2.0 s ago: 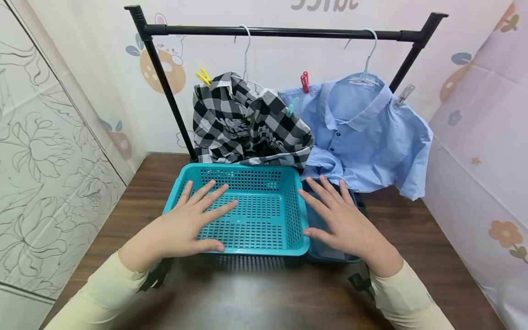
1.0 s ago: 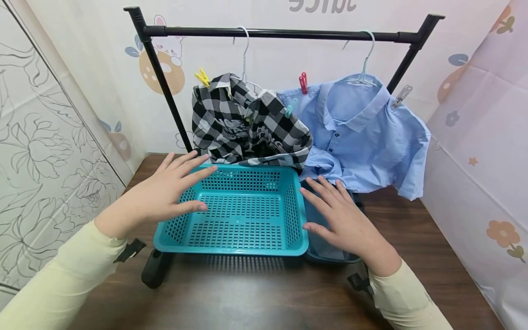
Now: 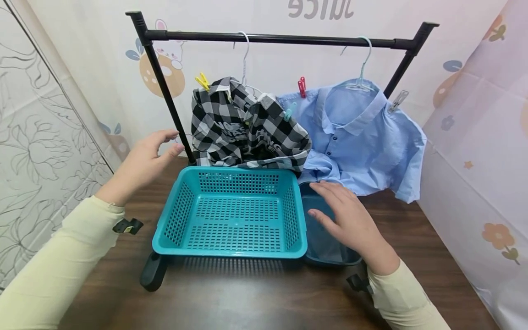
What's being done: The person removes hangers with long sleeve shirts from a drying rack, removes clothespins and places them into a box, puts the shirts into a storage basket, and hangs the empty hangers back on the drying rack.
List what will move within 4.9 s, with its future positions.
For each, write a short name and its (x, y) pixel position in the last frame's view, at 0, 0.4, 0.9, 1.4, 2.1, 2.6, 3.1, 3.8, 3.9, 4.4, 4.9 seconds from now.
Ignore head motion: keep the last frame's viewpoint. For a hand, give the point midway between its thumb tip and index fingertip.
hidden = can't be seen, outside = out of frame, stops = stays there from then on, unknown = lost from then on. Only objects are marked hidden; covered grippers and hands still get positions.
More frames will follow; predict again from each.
white plastic hanger: (244, 82) (244, 82) (244, 82) (244, 82) (244, 82) (244, 82) (244, 82) (244, 83) (243, 84) (246, 78) (252, 65)
yellow clothespin: (202, 82) (202, 82) (202, 82) (202, 82) (202, 82) (202, 82) (202, 82) (202, 82) (202, 82) (201, 81) (202, 71)
light blue clothespin: (288, 114) (288, 114) (288, 114) (288, 114) (288, 114) (288, 114) (288, 114) (289, 113) (289, 113) (296, 104) (307, 93)
left hand: (186, 137) (176, 129) (169, 106) (162, 90) (176, 90) (178, 93) (179, 96) stops
right hand: (319, 200) (326, 187) (331, 168) (329, 153) (326, 137) (320, 126) (305, 124) (299, 121) (300, 120) (307, 112) (319, 102)

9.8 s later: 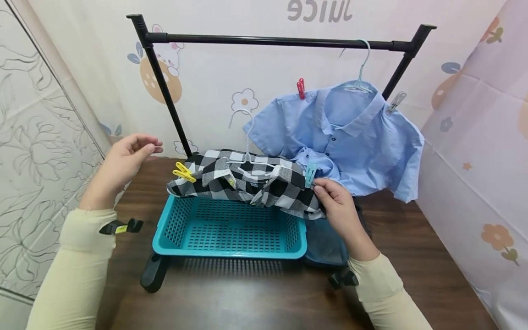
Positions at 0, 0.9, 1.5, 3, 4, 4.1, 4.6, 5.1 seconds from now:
light blue clothespin: (309, 176) (310, 175) (311, 182) (322, 186) (326, 224) (326, 224) hidden hidden
left hand: (163, 141) (192, 186) (190, 182) stops
right hand: (322, 186) (323, 185) (322, 187) (338, 181) (350, 175) (349, 175) (334, 173) (288, 164)

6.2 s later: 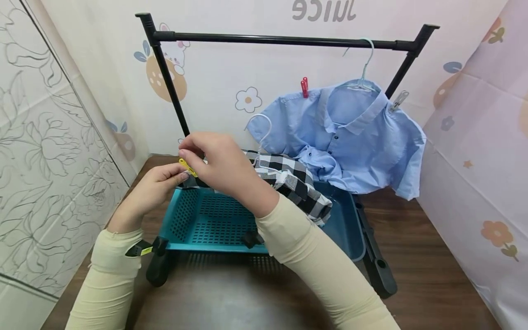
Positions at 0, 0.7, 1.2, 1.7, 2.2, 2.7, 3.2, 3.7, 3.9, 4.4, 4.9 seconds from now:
black and white plaid shirt: (274, 177) (266, 177) (267, 178) (267, 177) (266, 178) (273, 178) (235, 181) (254, 181) stops
white plastic hanger: (257, 164) (258, 163) (259, 164) (259, 164) (258, 162) (259, 161) (263, 118) (257, 163) (257, 163) (257, 162) (251, 159)
yellow clothespin: (187, 167) (187, 159) (187, 159) (186, 155) (189, 152) (188, 150) (225, 154) (280, 160) (299, 164) (332, 176) (349, 181)
right hand: (186, 154) (188, 156) (187, 160) (187, 158) (188, 148) (187, 145) (226, 150) (287, 155) (307, 160) (343, 172) (358, 177)

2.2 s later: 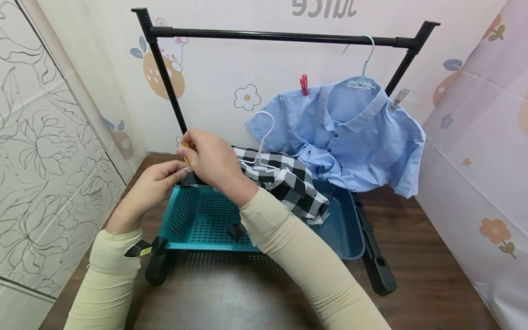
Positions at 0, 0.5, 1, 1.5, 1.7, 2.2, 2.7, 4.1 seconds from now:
black and white plaid shirt: (266, 177) (273, 176) (234, 180) (253, 180) stops
white plastic hanger: (257, 160) (259, 160) (263, 116) (257, 161) (256, 161) (256, 161) (250, 158) (261, 157)
yellow clothespin: (187, 151) (187, 149) (224, 153) (281, 159) (300, 163) (333, 174) (349, 180) (339, 226)
right hand: (186, 147) (186, 144) (226, 149) (287, 154) (308, 158) (343, 170) (358, 175) (326, 188)

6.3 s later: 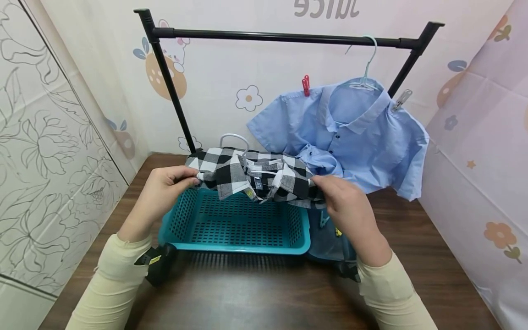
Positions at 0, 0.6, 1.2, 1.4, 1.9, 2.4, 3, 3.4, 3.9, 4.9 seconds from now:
white plastic hanger: (245, 156) (231, 171) (229, 174) (229, 176) (231, 177) (231, 177) (229, 170) (229, 171) (231, 169) (234, 167)
left hand: (206, 179) (219, 183) (220, 184) (221, 184) (221, 184) (219, 183) (210, 176) (206, 175) (203, 172) (200, 170)
right hand: (328, 182) (317, 186) (309, 187) (301, 190) (270, 189) (272, 184) (297, 179) (306, 184) (315, 186) (321, 182)

